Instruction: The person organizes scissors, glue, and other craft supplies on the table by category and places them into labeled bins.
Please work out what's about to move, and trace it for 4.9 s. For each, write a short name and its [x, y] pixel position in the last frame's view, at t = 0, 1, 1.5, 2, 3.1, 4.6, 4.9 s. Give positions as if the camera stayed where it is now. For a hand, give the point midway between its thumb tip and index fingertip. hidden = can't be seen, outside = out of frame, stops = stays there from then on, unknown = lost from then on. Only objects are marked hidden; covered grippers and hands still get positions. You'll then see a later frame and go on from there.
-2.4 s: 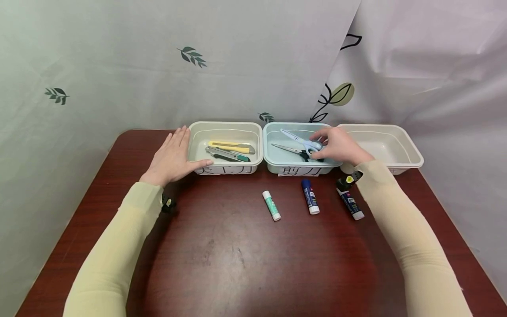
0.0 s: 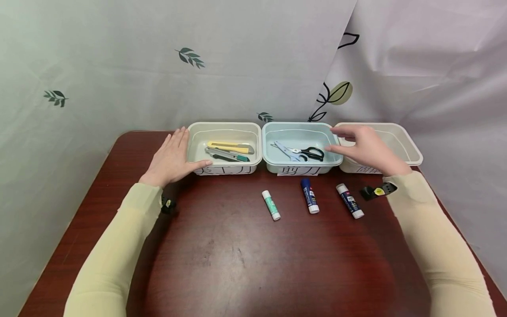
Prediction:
dark glue stick with white cap: [349, 201] [349, 201] [349, 201] [349, 201] [349, 201] [352, 194] [354, 190]
right hand: [328, 140] [346, 151] [348, 161] [347, 173] [342, 196] [345, 187] [346, 183]

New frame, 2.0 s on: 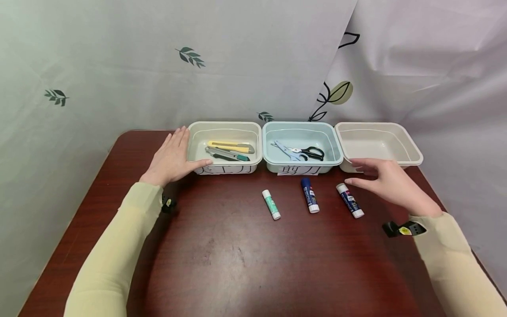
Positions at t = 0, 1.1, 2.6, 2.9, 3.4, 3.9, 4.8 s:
dark glue stick with white cap: [349, 201] [349, 201] [352, 193] [354, 190] [356, 181] [364, 167] [369, 144]
right hand: [347, 173] [342, 195] [345, 186] [346, 183] [349, 175] [357, 160] [364, 135]

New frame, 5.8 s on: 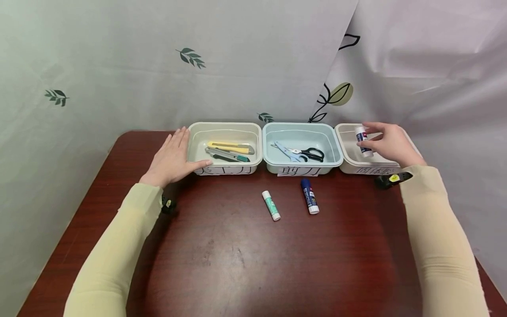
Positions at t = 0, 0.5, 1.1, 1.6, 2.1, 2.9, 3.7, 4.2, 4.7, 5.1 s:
dark glue stick with white cap: [364, 142] [358, 153] stops
right hand: [359, 132] [359, 137] [363, 133] [365, 127] [363, 122] [347, 127] [330, 147] [320, 161] [314, 177] [312, 186]

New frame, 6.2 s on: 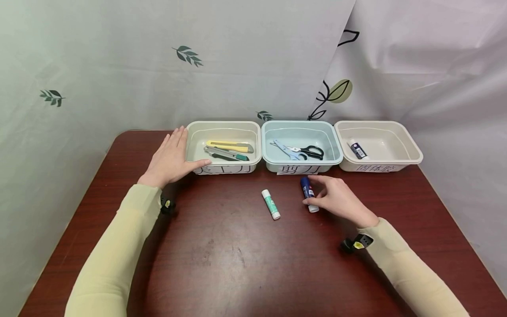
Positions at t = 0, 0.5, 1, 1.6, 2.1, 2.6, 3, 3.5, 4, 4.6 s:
blue glue stick with blue cap: [309, 195] [308, 195] [307, 195] [307, 195] [309, 193] [313, 190] [316, 188] [322, 182] [337, 171] [356, 157]
right hand: [304, 191] [303, 192] [303, 192] [303, 192] [305, 189] [311, 186] [313, 184] [321, 177] [336, 166] [358, 153]

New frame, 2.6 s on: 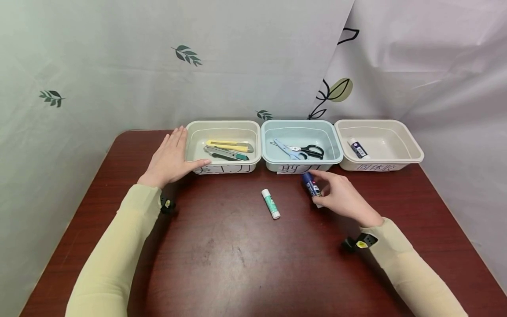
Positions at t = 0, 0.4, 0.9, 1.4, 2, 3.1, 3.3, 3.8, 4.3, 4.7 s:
blue glue stick with blue cap: [313, 189] [315, 188] [322, 182] [337, 170] [356, 156] [390, 128] [390, 127] [385, 132] [377, 140] [367, 150]
right hand: [310, 186] [313, 183] [321, 177] [336, 165] [359, 153] [391, 124] [392, 121] [386, 127] [380, 135] [379, 136]

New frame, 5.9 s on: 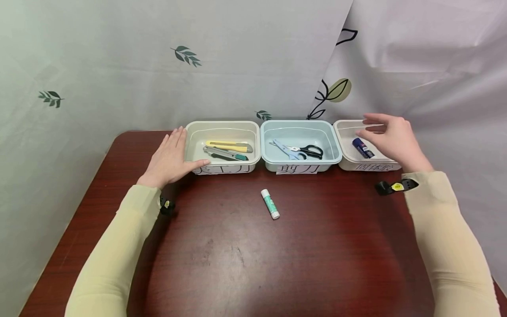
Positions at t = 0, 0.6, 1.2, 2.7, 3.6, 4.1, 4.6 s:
right hand: [359, 123] [330, 133] [289, 163] [262, 205] [262, 204] [265, 205] [269, 199]

